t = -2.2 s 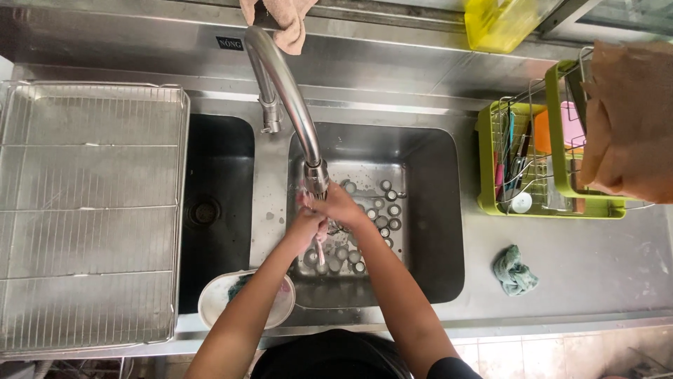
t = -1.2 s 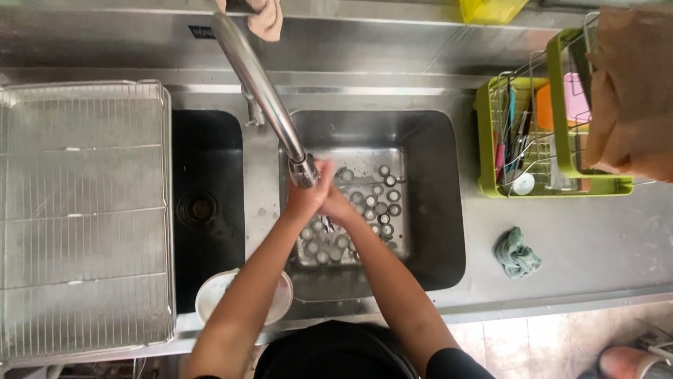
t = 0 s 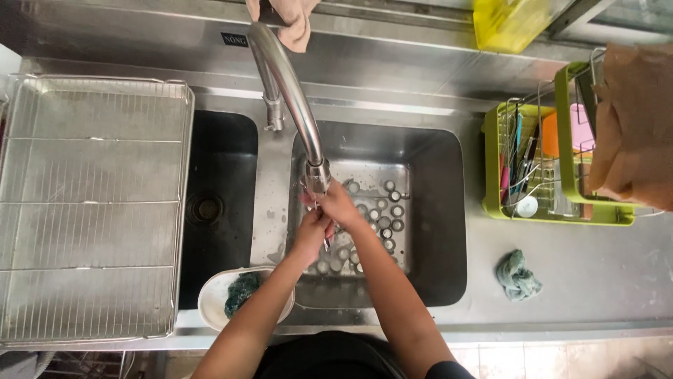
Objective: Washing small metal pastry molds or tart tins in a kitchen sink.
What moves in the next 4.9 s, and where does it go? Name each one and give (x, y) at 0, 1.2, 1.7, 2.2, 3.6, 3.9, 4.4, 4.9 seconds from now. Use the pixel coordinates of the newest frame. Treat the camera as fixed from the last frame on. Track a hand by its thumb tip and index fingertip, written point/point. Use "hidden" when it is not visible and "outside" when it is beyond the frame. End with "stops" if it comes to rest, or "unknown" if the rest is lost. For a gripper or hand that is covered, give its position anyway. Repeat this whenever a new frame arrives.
left hand: (331, 213)/(332, 219) (331, 211)/(337, 217) (326, 208)/(326, 217) (334, 219)/(333, 227) (328, 193)/(331, 196) (334, 206)/(334, 207) (324, 187)/(323, 183) (325, 182)/(328, 187)
right hand: (311, 191)/(315, 187) (319, 193)/(314, 174) (318, 194)/(311, 184) (312, 201)/(310, 190) (317, 189)/(319, 165) (321, 187)/(316, 179) (323, 181)/(310, 179) (335, 179)/(307, 183)

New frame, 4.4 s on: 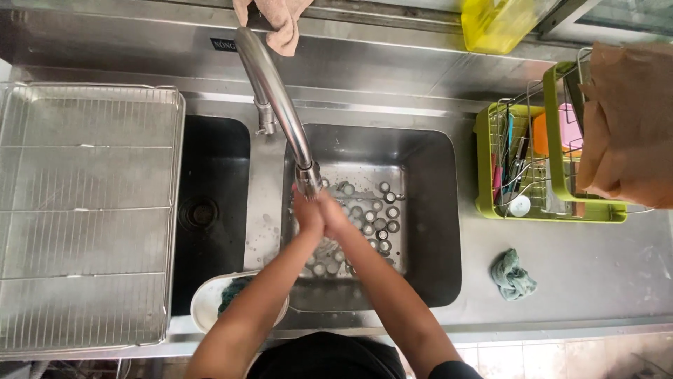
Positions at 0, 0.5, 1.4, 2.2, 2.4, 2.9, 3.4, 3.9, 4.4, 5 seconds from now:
bunch of metal spoons: (316, 216) (318, 217) (314, 222) (318, 226) (314, 223) (315, 224) (313, 207) (491, 239) (523, 160) (521, 170)
dark green scouring pad: (231, 293) (231, 293) (231, 293) (231, 293) (231, 293) (231, 293) (231, 293) (231, 293) (243, 291) (229, 323)
left hand: (318, 191)/(317, 187) (319, 186)/(322, 190) (318, 210)/(323, 215) (324, 213)/(328, 212) (321, 209)/(325, 211) (319, 214)/(314, 215) (338, 221)/(331, 211) (277, 253)/(280, 247) (254, 310)/(253, 281) (240, 315)/(236, 294)
right hand: (317, 184)/(304, 182) (328, 182)/(301, 187) (321, 195)/(340, 177) (305, 202)/(304, 189) (317, 194)/(313, 182) (308, 198)/(307, 194) (305, 208)/(306, 201) (475, 253)/(478, 255) (522, 184)/(533, 172) (340, 201)/(338, 199)

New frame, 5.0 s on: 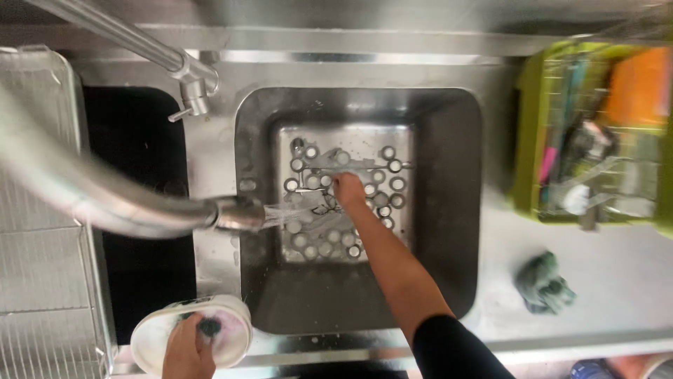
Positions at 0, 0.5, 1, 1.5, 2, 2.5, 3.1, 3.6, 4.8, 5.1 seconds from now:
dark green scouring pad: (206, 326) (207, 355) (203, 351) (198, 345) (189, 331) (328, 198) (356, 238) (346, 245) (220, 318) (221, 315)
few small metal spoons: (299, 158) (299, 158) (291, 161) (314, 176) (315, 209) (351, 269) (369, 275) (357, 280) (280, 256) (271, 254)
left hand: (206, 338)/(199, 316) (207, 355)/(197, 337) unknown
right hand: (335, 180)/(333, 177) (321, 183)/(320, 177) (286, 173)/(289, 171) (310, 183)/(312, 182) (308, 208)/(309, 217) (334, 250)/(326, 240) (409, 212)/(345, 223) (371, 218)/(323, 230) (275, 260)/(263, 251) (257, 228)/(235, 214)

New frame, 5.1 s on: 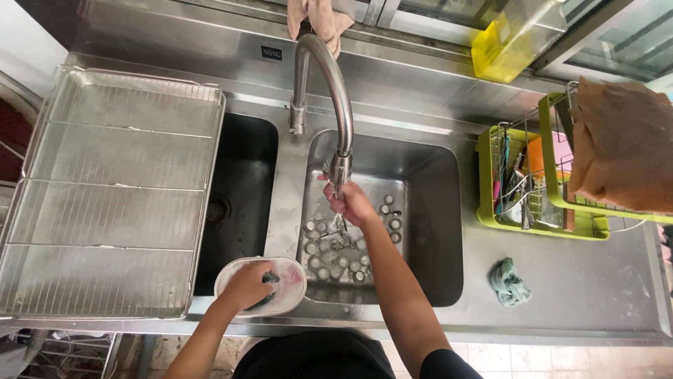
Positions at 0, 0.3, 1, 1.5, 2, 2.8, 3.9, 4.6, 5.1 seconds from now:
few small metal spoons: (338, 205) (328, 176) (349, 197) (331, 187) (345, 188) (336, 191) (326, 200) (328, 213) (409, 240)
right hand: (336, 183)/(321, 178) (333, 158)/(313, 159) (350, 219)/(344, 199) (338, 196)/(342, 194) (349, 191)/(344, 186) (323, 184)/(324, 188) (326, 177)/(323, 183) (319, 181)/(313, 177) (411, 235)/(411, 224)

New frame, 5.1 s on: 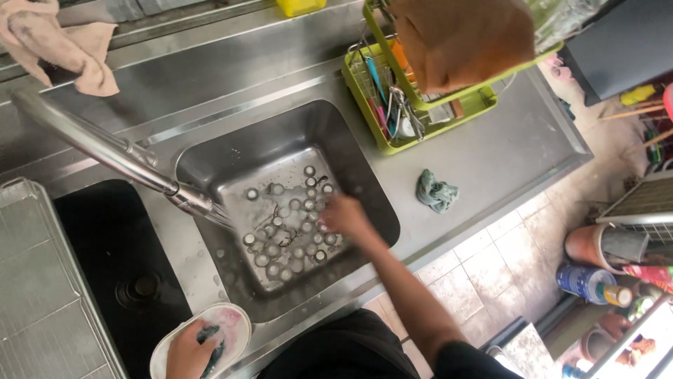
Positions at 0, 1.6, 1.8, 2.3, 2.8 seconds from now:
dark green scouring pad: (209, 342) (196, 371) (201, 375) (196, 369) (182, 359)
small metal spoon: hidden (308, 195) (308, 195) (311, 187) (322, 157)
left hand: (214, 343)/(206, 331) (203, 368)/(200, 366) (212, 367)/(201, 364) (206, 373)/(184, 354) (202, 378)/(198, 361)
right hand: (328, 212)/(325, 200) (269, 250)/(270, 247) (280, 248)/(278, 249) (314, 193)/(315, 187) (313, 161)/(315, 163)

